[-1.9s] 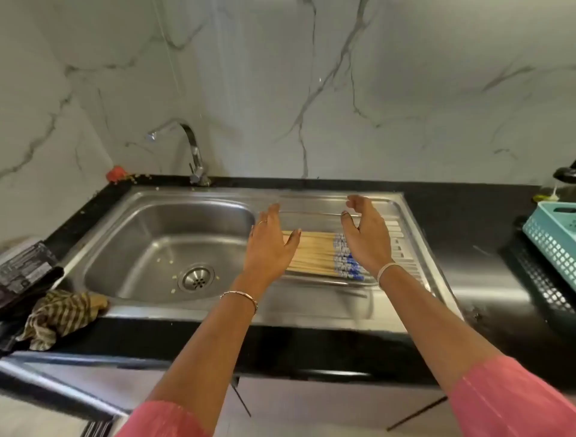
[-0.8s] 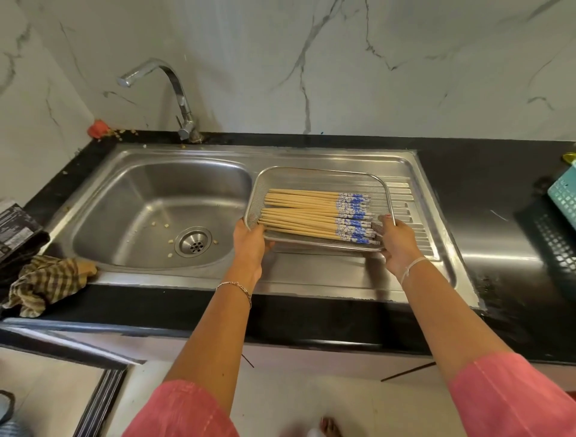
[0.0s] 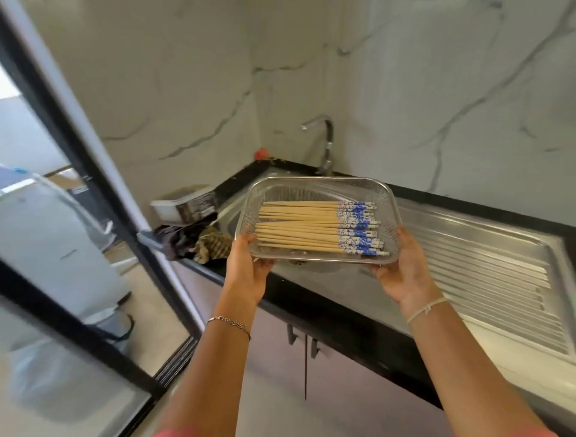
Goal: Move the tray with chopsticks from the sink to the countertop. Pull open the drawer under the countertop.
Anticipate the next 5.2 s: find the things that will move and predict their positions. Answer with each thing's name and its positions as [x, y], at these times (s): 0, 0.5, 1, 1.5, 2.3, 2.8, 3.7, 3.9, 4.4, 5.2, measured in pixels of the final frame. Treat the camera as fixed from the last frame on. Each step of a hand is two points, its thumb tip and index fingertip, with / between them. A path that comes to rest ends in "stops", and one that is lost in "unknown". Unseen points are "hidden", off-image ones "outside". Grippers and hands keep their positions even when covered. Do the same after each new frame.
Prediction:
metal mesh tray: [319, 220] [152, 358] hidden hidden hidden hidden hidden hidden hidden hidden
left hand: [256, 235]/[260, 228] outside/[54, 422] unknown
right hand: [392, 225]/[374, 223] [261, 295]/[233, 304] outside unknown

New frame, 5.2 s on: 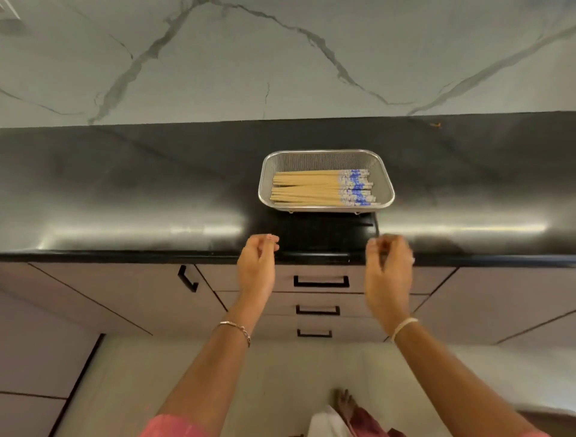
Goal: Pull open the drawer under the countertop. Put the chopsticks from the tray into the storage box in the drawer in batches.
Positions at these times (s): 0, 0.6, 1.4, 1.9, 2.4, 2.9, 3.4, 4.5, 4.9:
drawer with black handle: [321, 280] [321, 280] [325, 290] [342, 319] [342, 351] [346, 358] stops
bunch of blue-patterned wooden chopsticks: hidden hidden hidden hidden hidden hidden hidden [322, 182] [327, 153]
left hand: [269, 237]/[277, 237] [293, 291]/[295, 273] [285, 309]/[285, 280] [291, 366]/[297, 347] outside outside/[282, 413] [290, 239]/[292, 215] [303, 194]/[295, 207] [303, 176]/[297, 162]
right hand: [374, 241]/[372, 244] [317, 291]/[321, 279] [325, 317]/[322, 301] [330, 404]/[327, 403] outside outside [329, 216]/[331, 216] [327, 189]/[318, 187] [328, 167]/[313, 161]

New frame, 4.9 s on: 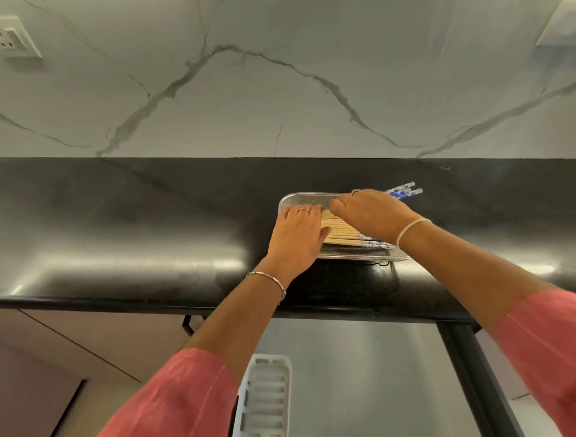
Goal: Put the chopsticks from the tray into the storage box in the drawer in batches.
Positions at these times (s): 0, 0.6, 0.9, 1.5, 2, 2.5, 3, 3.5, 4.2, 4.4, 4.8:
bunch of blue-patterned wooden chopsticks: [358, 205] [311, 295] [307, 363] [268, 405] [279, 405] [288, 415] [286, 417] [277, 419] stops
left hand: [328, 225]/[320, 209] [311, 352]/[312, 375] outside outside [274, 424]/[276, 428] [281, 430]/outside outside/[268, 432] [288, 370]/[283, 355] [324, 235]/[324, 231] stops
right hand: [352, 215]/[336, 208] [393, 236]/[365, 241] [342, 311]/[322, 308] [286, 368]/[285, 350] [290, 409]/[292, 382] [290, 409]/[293, 380] [288, 408]/[293, 381] [312, 358]/[310, 342] [344, 250]/[344, 226] [345, 248]/[340, 227] [345, 235]/[335, 224]

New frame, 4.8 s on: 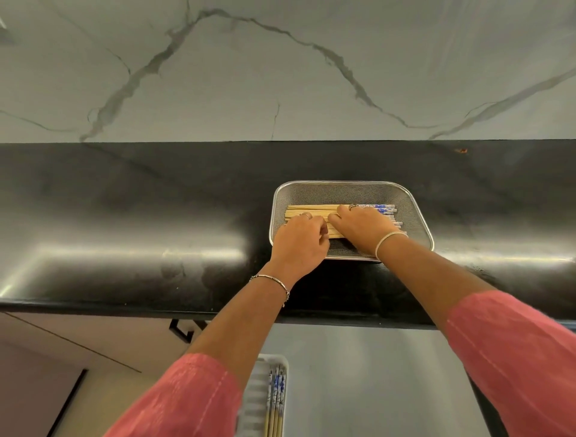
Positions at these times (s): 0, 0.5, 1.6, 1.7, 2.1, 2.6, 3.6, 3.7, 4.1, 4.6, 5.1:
bunch of blue-patterned wooden chopsticks: [337, 229] [340, 225] [320, 356] [317, 383] [296, 433] outside outside stops
left hand: [326, 231]/[325, 229] [326, 231]/[323, 224] [328, 379]/[325, 402] [328, 408]/[325, 434] outside outside [259, 436]/[255, 434] [261, 435]/[256, 433] outside/[249, 423] outside/[264, 407] outside/[255, 420]
right hand: [348, 229]/[337, 217] [344, 223]/[339, 217] [369, 312]/[349, 248] [371, 289]/[345, 269] [325, 327]/[314, 308] [285, 346]/[273, 343] outside/[284, 390] stops

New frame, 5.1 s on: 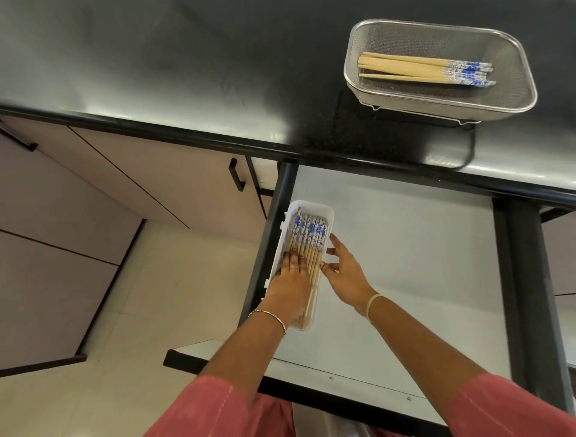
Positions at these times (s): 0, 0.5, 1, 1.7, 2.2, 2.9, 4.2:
bunch of blue-patterned wooden chopsticks: [426, 69] [426, 69] [426, 69] [425, 67] [425, 66] [453, 12] [313, 270]
left hand: [297, 290]/[300, 250] [298, 280]/[301, 246] [355, 173]/[358, 146] [405, 79]/[405, 55] [407, 81]/[404, 54] [429, 22]/[435, 1] [330, 270]/[342, 277]
right hand: [318, 261]/[329, 231] [317, 261]/[329, 232] [373, 181]/[372, 171] [434, 91]/[434, 59] [428, 67]/[421, 45] [460, 27]/outside [335, 195]/[327, 193]

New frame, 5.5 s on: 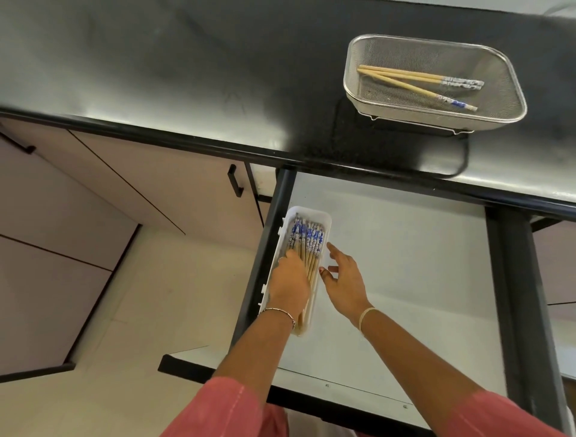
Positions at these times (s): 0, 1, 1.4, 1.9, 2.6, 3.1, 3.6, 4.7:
small bunch of wooden chopsticks: [419, 83] [419, 83] [419, 83] [419, 83] [419, 83] [419, 83] [419, 83] [440, 23]
left hand: [304, 270]/[295, 261] [298, 298]/[301, 253] [300, 294]/[293, 255] [298, 285]/[292, 258] [304, 283]/[293, 248] [324, 238]/[328, 203] [419, 94]/[422, 66] [419, 58]/[428, 2]
right hand: [320, 266]/[329, 241] [319, 267]/[327, 240] [319, 267]/[327, 241] [319, 266]/[326, 241] [321, 266]/[327, 241] [348, 232]/[353, 213] [466, 88]/[470, 72] [475, 44]/[460, 30]

